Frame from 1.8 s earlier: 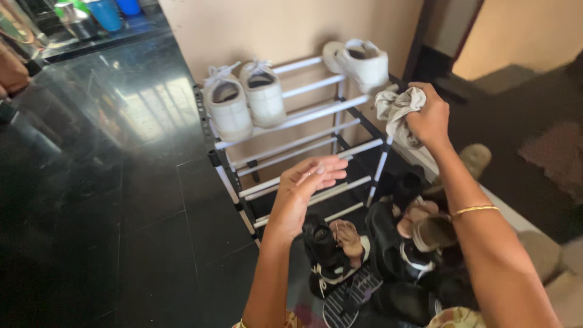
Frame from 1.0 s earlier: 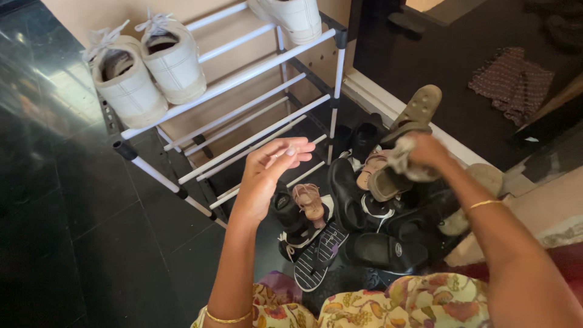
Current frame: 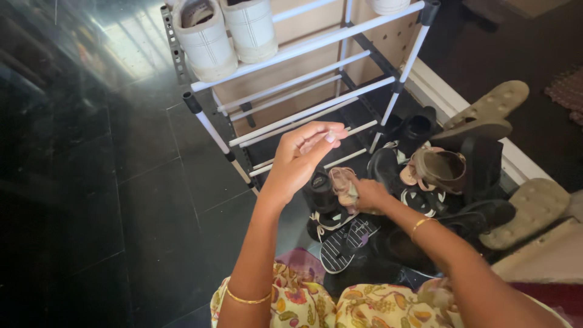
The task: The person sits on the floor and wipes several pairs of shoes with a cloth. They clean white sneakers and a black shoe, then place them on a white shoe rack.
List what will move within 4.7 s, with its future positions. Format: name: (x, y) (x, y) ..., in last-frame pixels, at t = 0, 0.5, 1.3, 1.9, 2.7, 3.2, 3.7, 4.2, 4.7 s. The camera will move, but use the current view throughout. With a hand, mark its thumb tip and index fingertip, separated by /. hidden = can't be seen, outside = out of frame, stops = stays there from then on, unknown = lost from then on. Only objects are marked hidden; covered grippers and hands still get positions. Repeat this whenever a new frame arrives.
crumpled off-white cloth: (352, 193) (304, 213) (339, 200) (431, 155) (436, 189) (421, 160) (396, 166) (390, 158) (394, 146)
pinkish-tan sandal: (343, 186) (324, 185) (313, 192) stops
left hand: (332, 136)/(341, 128) (349, 141)/(358, 132) (340, 141)/(347, 136) (369, 143)/(377, 137) (372, 141)/(377, 138) (376, 149)/(381, 144) (349, 148)/(352, 146) (348, 141)/(349, 140) (348, 137)/(351, 137)
right hand: (352, 207)/(346, 173) (298, 207)/(296, 191) (334, 208)/(343, 193) (429, 156)/(446, 153) (444, 188)/(446, 183) (429, 167)/(430, 153) (397, 168)/(395, 162) (393, 165)/(391, 161) (392, 161)/(390, 158)

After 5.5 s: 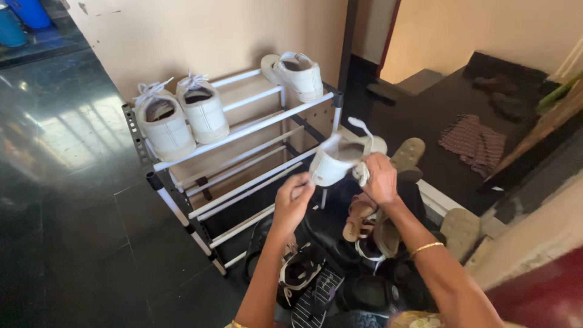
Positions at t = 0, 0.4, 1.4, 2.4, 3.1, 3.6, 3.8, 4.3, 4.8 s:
crumpled off-white cloth: (361, 172) (345, 195) (318, 164) (302, 136) (353, 106) (282, 163) (260, 194) (290, 158) (272, 163)
white buckle-strap shoe: (346, 155) (337, 159) (286, 139) (284, 131) (311, 130) (290, 186) (316, 181) (279, 184) (278, 169)
left hand: (313, 185)/(310, 178) (308, 183)/(295, 174) (269, 188)/(241, 174) (255, 181)/(258, 170) (277, 196)/(265, 168) (284, 187)/(247, 180) (276, 187)/(239, 186) (254, 198)/(210, 194) (228, 193)/(207, 196)
right hand: (359, 172)/(362, 161) (350, 187)/(340, 176) (319, 156)/(306, 134) (290, 147)/(303, 116) (343, 113)/(352, 82) (276, 171)/(264, 151) (264, 202)/(239, 177) (287, 167)/(279, 151) (279, 173)/(274, 146)

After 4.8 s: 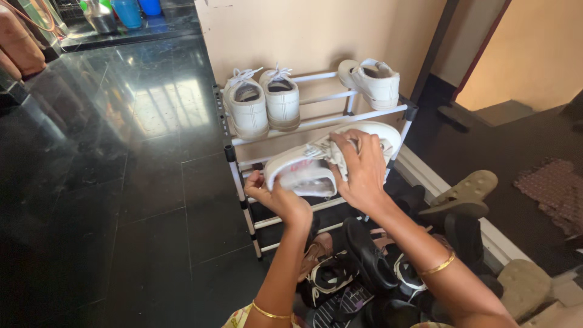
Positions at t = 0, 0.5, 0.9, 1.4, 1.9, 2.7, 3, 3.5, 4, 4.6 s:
crumpled off-white cloth: (330, 153) (408, 123) (358, 163) (392, 131) (331, 160) (365, 167) (335, 155) (366, 145) (384, 138) (376, 149)
white buckle-strap shoe: (330, 162) (334, 152) (345, 129) (370, 108) (304, 157) (303, 164) (293, 163) (319, 156) (328, 160) (342, 153)
left hand: (278, 173)/(259, 172) (279, 176)/(271, 173) (303, 173)/(290, 168) (344, 168)/(309, 153) (313, 166)/(305, 153) (307, 175)/(294, 171) (299, 176)/(281, 163) (309, 162)/(266, 156) (288, 156)/(276, 154) (302, 163)/(292, 157)
right hand: (334, 164)/(335, 136) (396, 126)/(413, 111) (331, 172)/(352, 151) (366, 149)/(386, 122) (335, 185)/(332, 141) (367, 170)/(354, 163) (339, 179)/(349, 141) (382, 152)/(375, 132) (374, 151)/(405, 114) (366, 153)/(368, 139)

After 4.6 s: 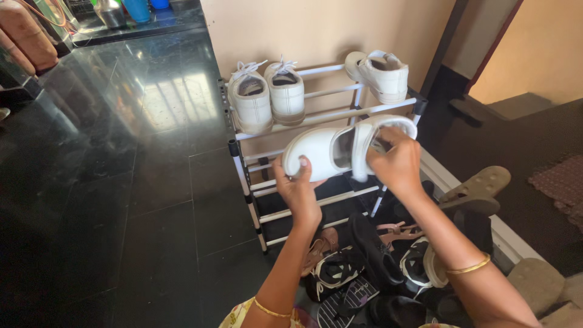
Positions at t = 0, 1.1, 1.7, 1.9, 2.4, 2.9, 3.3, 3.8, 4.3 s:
crumpled off-white cloth: (381, 144) (372, 157) (391, 185) (395, 200) (370, 283) stops
white buckle-strap shoe: (346, 148) (333, 150) (315, 146) (314, 144) (325, 147) (331, 146) (330, 147) (329, 152) (341, 157)
left hand: (305, 158)/(295, 151) (292, 154)/(279, 147) (272, 156)/(261, 153) (271, 156)/(258, 152) (280, 152)/(266, 147) (293, 153)/(279, 144) (294, 152)/(280, 144) (289, 148)/(280, 144) (294, 148)/(276, 138)
right hand: (371, 147)/(374, 133) (387, 170)/(375, 149) (408, 184)/(386, 170) (407, 198)/(394, 189) (394, 175)/(391, 170) (354, 150)/(352, 153) (369, 134)/(366, 138) (370, 148)/(370, 124) (381, 146)/(377, 138)

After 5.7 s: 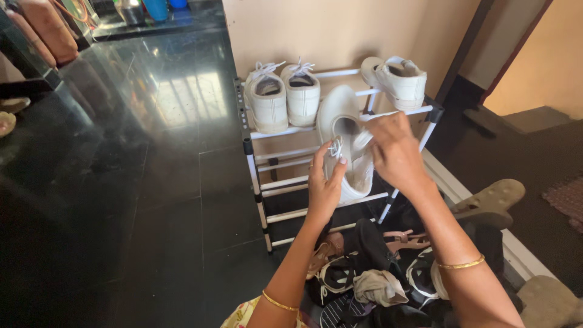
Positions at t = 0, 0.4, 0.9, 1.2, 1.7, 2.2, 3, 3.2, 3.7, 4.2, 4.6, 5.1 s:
white buckle-strap shoe: (345, 144) (353, 150) (353, 149) (349, 144) (348, 138) (349, 137) (347, 139) (345, 138) (347, 138) (353, 135) (362, 137) (363, 139)
left hand: (343, 161)/(331, 145) (343, 162)/(334, 149) (344, 163)/(338, 150) (349, 167)/(336, 147) (351, 168)/(336, 143) (348, 167)/(336, 145) (351, 169)/(340, 145) (349, 167)/(336, 143) (350, 167)/(338, 143) (350, 169)/(340, 146) (355, 174)/(348, 152) (357, 173)/(349, 148)
right hand: (374, 146)/(358, 121) (363, 146)/(357, 117) (370, 153)/(351, 126) (366, 156)/(354, 127) (363, 166)/(357, 125) (368, 167)/(357, 133) (358, 160)/(358, 130) (354, 164)/(357, 131) (361, 159)/(355, 145) (373, 151)/(368, 146) (377, 150)/(370, 151) (385, 147)/(376, 144)

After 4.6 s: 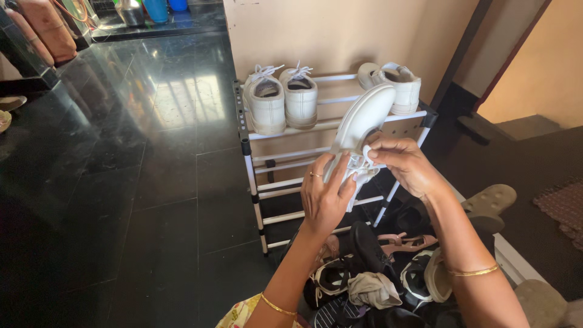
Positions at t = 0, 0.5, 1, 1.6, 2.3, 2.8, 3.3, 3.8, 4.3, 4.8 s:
white buckle-strap shoe: (359, 142) (360, 143) (356, 142) (354, 146) (354, 146) (358, 151) (357, 158) (338, 145) (345, 155) (343, 157)
left hand: (352, 178)/(346, 155) (354, 177)/(347, 152) (352, 176)/(350, 152) (351, 176)/(350, 152) (346, 179)/(352, 159) (350, 184)/(358, 164) (343, 176)/(340, 156) (334, 166)/(323, 147) (337, 166)/(332, 152) (329, 162)/(328, 152)
right hand: (373, 155)/(367, 155) (381, 152)/(372, 149) (377, 163)/(378, 169) (380, 165)/(376, 156) (372, 168)/(375, 160) (370, 175)/(376, 161) (356, 164)/(353, 157) (339, 152)/(336, 148) (341, 153)/(338, 151) (346, 164)/(340, 158)

